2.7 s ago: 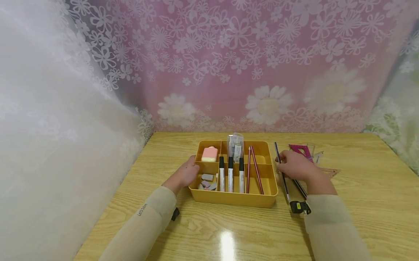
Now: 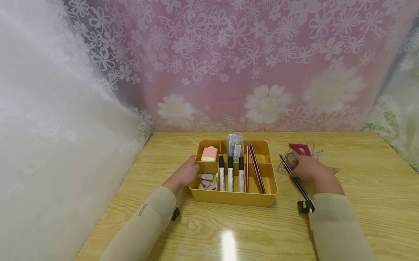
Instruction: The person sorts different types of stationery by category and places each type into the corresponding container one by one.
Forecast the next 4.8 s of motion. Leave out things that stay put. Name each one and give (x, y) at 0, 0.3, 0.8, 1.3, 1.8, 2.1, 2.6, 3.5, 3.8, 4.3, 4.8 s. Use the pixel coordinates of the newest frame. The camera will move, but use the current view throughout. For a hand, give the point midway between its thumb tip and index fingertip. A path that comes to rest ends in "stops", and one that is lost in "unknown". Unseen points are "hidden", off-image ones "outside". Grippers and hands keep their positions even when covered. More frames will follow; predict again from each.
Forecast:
black striped pencil: (294, 178) (293, 179) (292, 178) (291, 175) (285, 159) (279, 151) (266, 158) (248, 174) stops
right hand: (295, 172) (296, 173) (295, 176) (292, 171) (286, 152) (282, 144) (270, 151) (266, 153) (277, 153) (288, 169) (291, 176)

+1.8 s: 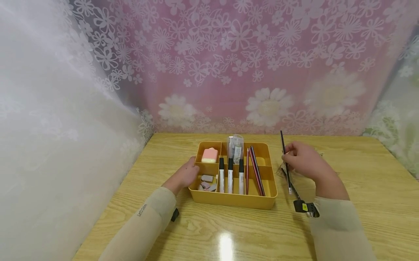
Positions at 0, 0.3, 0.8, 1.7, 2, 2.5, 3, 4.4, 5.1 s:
black striped pencil: (285, 162) (279, 154) (266, 160) (248, 177) stops
black pencil: (296, 193) (296, 193) (296, 193) (296, 193) (296, 193) (296, 193) (293, 190) (276, 158) (260, 172)
right hand: (286, 155) (282, 147) (270, 154) (267, 156) (277, 156) (287, 172) (290, 179) (279, 143) (273, 147)

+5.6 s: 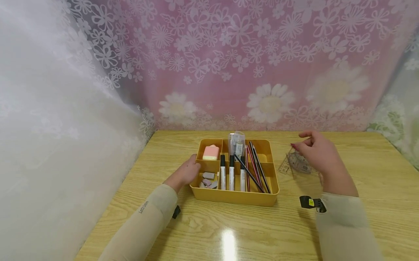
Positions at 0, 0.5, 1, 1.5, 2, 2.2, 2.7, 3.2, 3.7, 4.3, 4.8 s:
small clear set square: hidden hidden hidden hidden hidden (306, 143) (274, 134) (263, 148) hidden hidden hidden
right hand: (299, 139) (312, 145) (313, 152) unknown

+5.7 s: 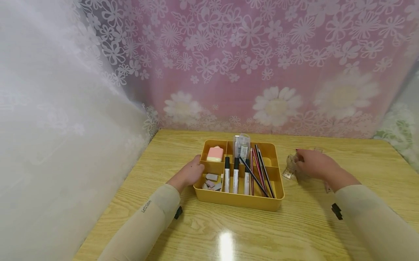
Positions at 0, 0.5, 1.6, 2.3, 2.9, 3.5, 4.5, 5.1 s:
clear plastic protractor: (293, 163) (281, 147) (268, 160) stops
magenta set square: (308, 156) (308, 156) (308, 156) (308, 156) (306, 157) (315, 154) (291, 141) (275, 146)
right hand: (300, 163) (286, 144) (278, 149) (311, 155) (314, 164) (324, 167) (309, 142) (287, 141)

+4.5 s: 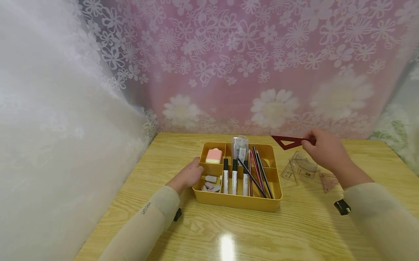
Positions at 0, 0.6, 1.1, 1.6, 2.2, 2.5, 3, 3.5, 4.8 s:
magenta set square: (288, 142) (272, 148) (265, 158) stops
clear plastic protractor: (305, 163) (305, 163) (305, 163) (305, 163) (305, 163) (305, 163) (303, 162) (302, 158) (269, 156)
right hand: (306, 142) (284, 142) (280, 141) (295, 143) (312, 157) (310, 166) (310, 168) (312, 159) (282, 146)

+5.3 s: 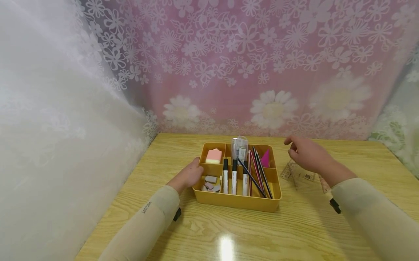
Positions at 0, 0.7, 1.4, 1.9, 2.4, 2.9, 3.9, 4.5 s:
clear set square: (296, 174) (296, 174) (296, 171) (299, 169) (291, 158) (279, 140) (267, 155) hidden
right hand: (290, 149) (301, 159) (298, 169) (299, 165) (292, 148) (285, 133) (281, 144) (296, 152)

